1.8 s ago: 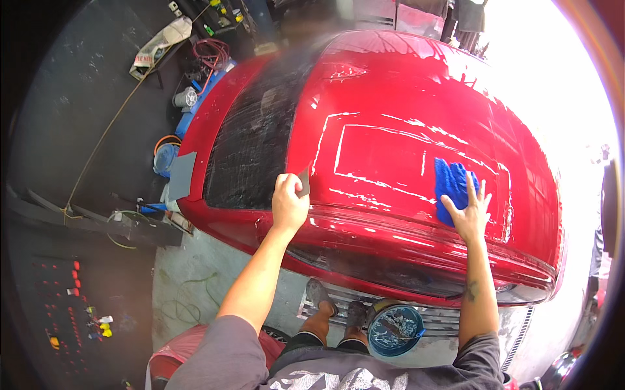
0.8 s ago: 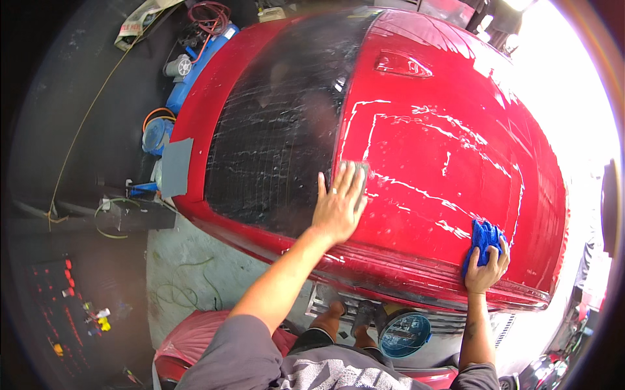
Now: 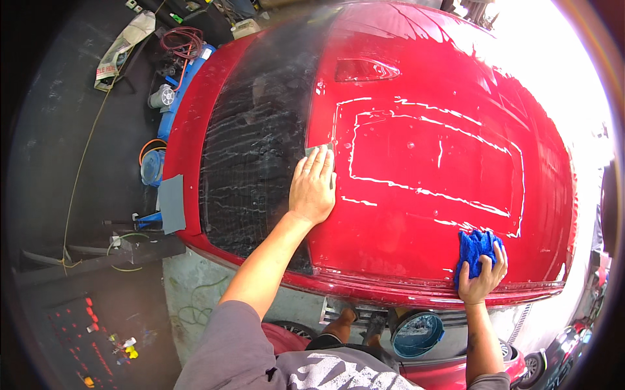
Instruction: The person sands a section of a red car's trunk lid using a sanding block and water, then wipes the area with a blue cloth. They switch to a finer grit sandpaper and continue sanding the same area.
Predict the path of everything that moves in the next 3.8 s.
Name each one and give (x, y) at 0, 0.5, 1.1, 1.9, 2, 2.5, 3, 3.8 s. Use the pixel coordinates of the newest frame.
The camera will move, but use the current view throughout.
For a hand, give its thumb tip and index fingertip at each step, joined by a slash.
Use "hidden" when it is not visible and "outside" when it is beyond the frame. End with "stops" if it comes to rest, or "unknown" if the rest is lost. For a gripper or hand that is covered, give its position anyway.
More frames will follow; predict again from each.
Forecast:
grey-green sandpaper piece: (318, 155) (315, 107) hidden hidden hidden hidden hidden (321, 171)
left hand: (334, 172)/(329, 148) (347, 136)/(323, 103) (336, 99)/(324, 78) (341, 109)/(323, 79) (347, 82)/(328, 59) (350, 79)/(328, 59) (346, 120)/(325, 85) (359, 215)/(333, 165)

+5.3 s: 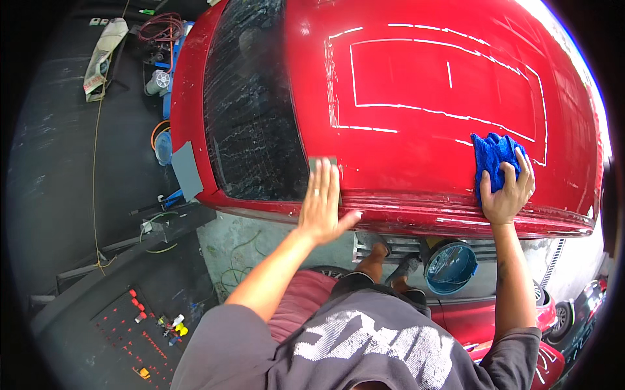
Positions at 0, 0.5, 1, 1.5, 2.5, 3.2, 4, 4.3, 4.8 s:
grey-green sandpaper piece: (323, 167) (338, 147) (353, 115) (356, 149) (335, 22) (352, 18) hidden hidden hidden
blue cloth: (496, 161) (495, 153) (493, 148) (503, 122) (533, 171) stops
left hand: (366, 197)/(334, 142) (377, 200)/(347, 147) (399, 153)/(361, 102) (390, 193)/(361, 151) (376, 47)/(340, 18) (392, 41)/(356, 12) (374, 149)/(345, 100) (361, 66)/(331, 38) (404, 27)/(367, 3)
right hand: (489, 169)/(503, 163) (490, 167)/(501, 151) (475, 152)/(491, 138) (498, 123)/(512, 106) (529, 174)/(538, 177) (529, 174)/(545, 158) (530, 173)/(547, 156) (529, 174)/(545, 158) (528, 174)/(540, 163)

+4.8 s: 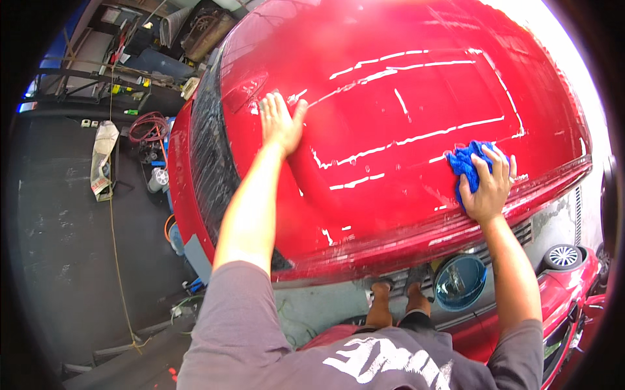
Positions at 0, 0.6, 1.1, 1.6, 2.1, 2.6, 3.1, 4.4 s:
grey-green sandpaper piece: hidden hidden hidden hidden (317, 191) (316, 198) (278, 45) (282, 62)
left hand: (302, 104)/(272, 94) (308, 124)/(272, 106) (316, 91)/(280, 78) (311, 90)/(277, 76) (349, 226)/(319, 192) (340, 232)/(317, 192) (300, 40)/(274, 38) (306, 65)/(277, 56)

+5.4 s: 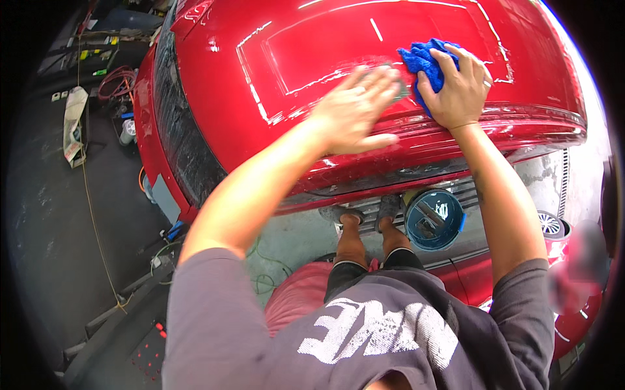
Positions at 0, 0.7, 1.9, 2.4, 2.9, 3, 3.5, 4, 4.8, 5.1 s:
grey-green sandpaper piece: (393, 88) (413, 74) (341, 116) outside (295, 46) (322, 108) outside (278, 45) (286, 29) outside
blue cloth: (427, 66) (469, 53) (464, 41) stops
left hand: (394, 139)/(396, 84) (419, 109)/(420, 67) (268, 137)/(241, 113) (271, 144)/(243, 116) (272, 143)/(245, 115) (271, 142)/(244, 114) (273, 147)/(246, 119) (274, 145)/(247, 116) (274, 148)/(248, 118) (273, 149)/(248, 121)
right hand: (423, 71)/(433, 50) (469, 57)/(473, 35) (312, 165)/(320, 121) (241, 2)/outside (277, 97)/(276, 53) (296, 160)/(299, 112) outside (264, 89)/(264, 52) (277, 77)/(269, 36) outside

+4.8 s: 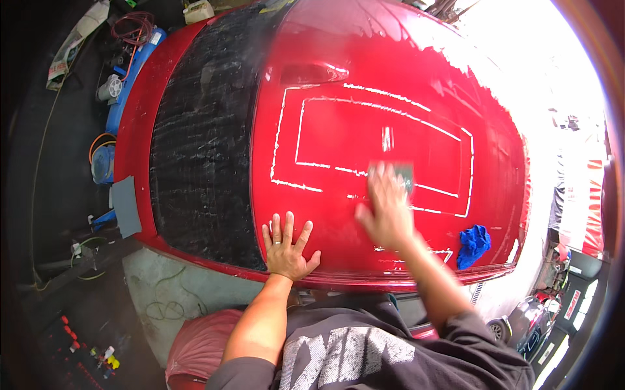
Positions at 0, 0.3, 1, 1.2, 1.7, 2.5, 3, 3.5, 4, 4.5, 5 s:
grey-green sandpaper piece: (393, 178) (394, 55) (386, 55) (387, 76) (403, 107) (417, 112) (419, 217) (435, 68) (429, 213) (440, 133) (425, 89)
right hand: (360, 208)/(376, 171) (356, 48)/(372, 34) (347, 56)/(366, 40) (344, 82)/(367, 59) (364, 124)/(386, 92) (381, 129)/(404, 97) (380, 248)/(405, 213) (399, 66)/(409, 57) (396, 239)/(417, 208) (409, 146)/(429, 119) (395, 99)/(407, 75)

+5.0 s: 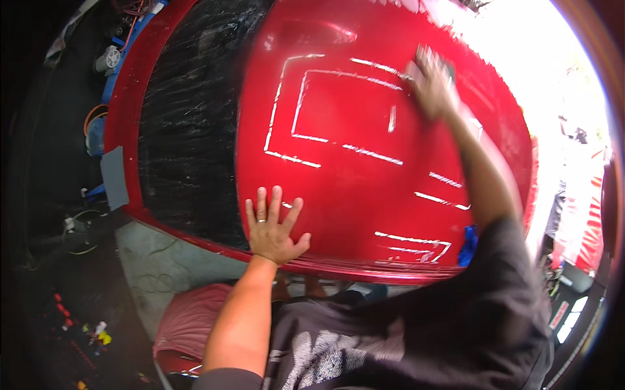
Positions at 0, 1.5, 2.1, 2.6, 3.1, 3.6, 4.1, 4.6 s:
grey-green sandpaper piece: (440, 68) (400, 190) (406, 189) (403, 211) (400, 232) (401, 241) stops
blue cloth: (469, 245) (469, 245) (469, 245) (469, 245) (469, 245) (480, 252) (471, 174) (439, 130)
left hand: (304, 233)/(300, 198) (304, 235)/(300, 201) (306, 230)/(301, 195) (306, 234)/(300, 198) (304, 222)/(296, 188) (307, 211)/(298, 182) (335, 210)/(316, 186) (338, 216)/(320, 190)
right hand: (408, 73)/(423, 49) (357, 207)/(384, 166) (362, 215)/(390, 175) (382, 37)/(406, 31) (360, 257)/(380, 225) (481, 245)/(502, 243) (471, 164)/(475, 164) (431, 120)/(434, 114)

